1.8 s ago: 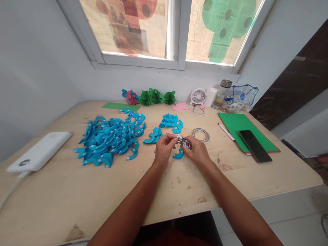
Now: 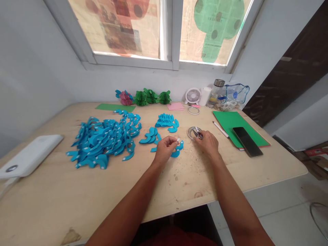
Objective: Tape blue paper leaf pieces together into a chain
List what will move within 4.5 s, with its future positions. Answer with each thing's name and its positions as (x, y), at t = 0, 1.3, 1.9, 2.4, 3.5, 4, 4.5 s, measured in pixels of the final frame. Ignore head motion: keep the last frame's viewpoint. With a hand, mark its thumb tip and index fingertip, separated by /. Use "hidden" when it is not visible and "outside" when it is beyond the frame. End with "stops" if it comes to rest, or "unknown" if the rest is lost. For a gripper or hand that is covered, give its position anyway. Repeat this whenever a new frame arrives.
small scissors: (198, 134) (201, 141) stops
blue paper leaf piece: (177, 150) (177, 150) (180, 146) (178, 143) (177, 146) (174, 148) (174, 148)
left hand: (181, 143)/(178, 143) (182, 144)/(179, 146) (176, 149)/(180, 140) (174, 145)/(177, 137) (178, 143)/(174, 132) (175, 141)/(169, 132) (174, 141)/(167, 131)
right hand: (196, 137)/(199, 137) (184, 142)/(183, 143) (186, 140)/(184, 138) (184, 142)/(183, 135) (182, 145)/(179, 134) (181, 143)/(179, 137) (179, 143)/(176, 141)

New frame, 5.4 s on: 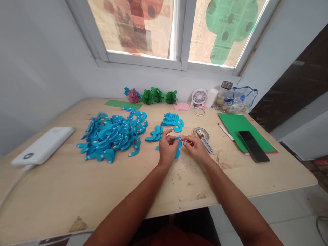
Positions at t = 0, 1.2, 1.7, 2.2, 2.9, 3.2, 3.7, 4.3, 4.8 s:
blue paper leaf piece: (178, 148) (179, 142) (179, 141) (181, 151) (186, 148) (187, 149) (186, 148) (178, 138) (182, 140)
left hand: (179, 141)/(172, 130) (177, 142)/(174, 131) (179, 140)/(175, 132) (183, 141)/(177, 133) (191, 145)/(187, 137) (192, 147)/(189, 141) (190, 144)/(187, 136) (179, 137)/(174, 128) (181, 141)/(181, 135)
right hand: (185, 143)/(179, 141) (184, 145)/(179, 141) (184, 144)/(179, 142) (184, 141)/(183, 142) (191, 136)/(190, 138) (191, 137)/(190, 138) (191, 136)/(191, 137) (180, 148)/(182, 149) (182, 145)/(184, 147)

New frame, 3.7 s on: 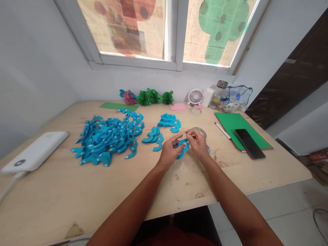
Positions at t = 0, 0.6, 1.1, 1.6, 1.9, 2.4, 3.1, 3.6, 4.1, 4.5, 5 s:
blue paper leaf piece: (183, 148) (174, 139) (179, 140) (180, 142) (180, 142) (178, 140) (179, 141) (177, 141) stops
left hand: (187, 144)/(184, 136) (176, 138)/(171, 129) (178, 141)/(177, 135) (180, 142)/(180, 145) (182, 144)/(181, 144) (181, 142)/(179, 139) (184, 142)/(180, 139) (183, 142)/(180, 140) (183, 142)/(180, 139) (183, 142)/(180, 139) (183, 142)/(179, 142)
right hand: (188, 136)/(188, 137) (177, 148)/(179, 149) (179, 145)/(181, 147) (184, 144)/(185, 146) (183, 143)/(183, 144) (183, 140)/(183, 141) (184, 138)/(184, 140) (183, 139)/(185, 140) stops

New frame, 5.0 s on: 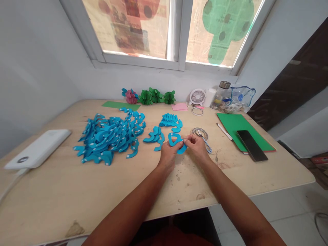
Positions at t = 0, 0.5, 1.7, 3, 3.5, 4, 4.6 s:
blue paper leaf piece: (177, 143) (178, 143) (180, 141) (121, 125) hidden hidden hidden
blue paper leaf piece: (159, 146) (159, 146) (159, 146) (159, 146) (162, 145) (179, 144) (185, 148)
left hand: (184, 143)/(181, 142) (183, 143)/(179, 141) (182, 140)/(179, 142) (126, 130)/(124, 124) (159, 150)/(160, 149) (170, 152)/(171, 150) (178, 148)/(179, 142)
right hand: (184, 141)/(184, 142) (187, 139)/(185, 135) (183, 139)/(183, 145) (181, 145)/(180, 147) (181, 146)/(180, 147) (182, 143)/(180, 143) (181, 143)/(181, 146)

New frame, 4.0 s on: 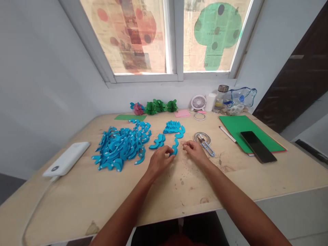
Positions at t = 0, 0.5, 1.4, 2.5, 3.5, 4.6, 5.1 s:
blue paper leaf piece: (175, 147) (181, 151) (182, 147) (177, 146) (178, 154) (173, 153) (174, 152)
left hand: (172, 156)/(173, 155) (179, 152)/(180, 146) (185, 149)/(187, 143) (184, 149)/(186, 143) (183, 148)/(183, 148) (180, 148)/(179, 148) (180, 148)/(179, 148)
right hand: (184, 147)/(182, 148) (183, 147)/(183, 150) (184, 143)/(184, 148) (184, 144)/(185, 147) (186, 147)/(185, 149) (203, 132)/(202, 132) (202, 135)/(201, 137)

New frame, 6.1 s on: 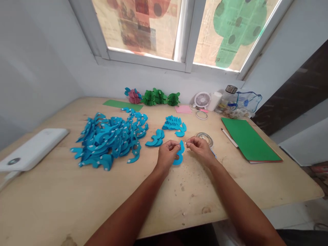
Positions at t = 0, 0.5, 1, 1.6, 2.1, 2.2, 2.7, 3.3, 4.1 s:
right hand: (187, 144)/(187, 146) (186, 148)/(186, 150) (186, 148)/(186, 150) (187, 149)/(186, 151) (187, 149)/(186, 150) (187, 149)/(186, 150) (185, 148)/(184, 148) (185, 145)/(185, 149) (205, 138)/(203, 139)

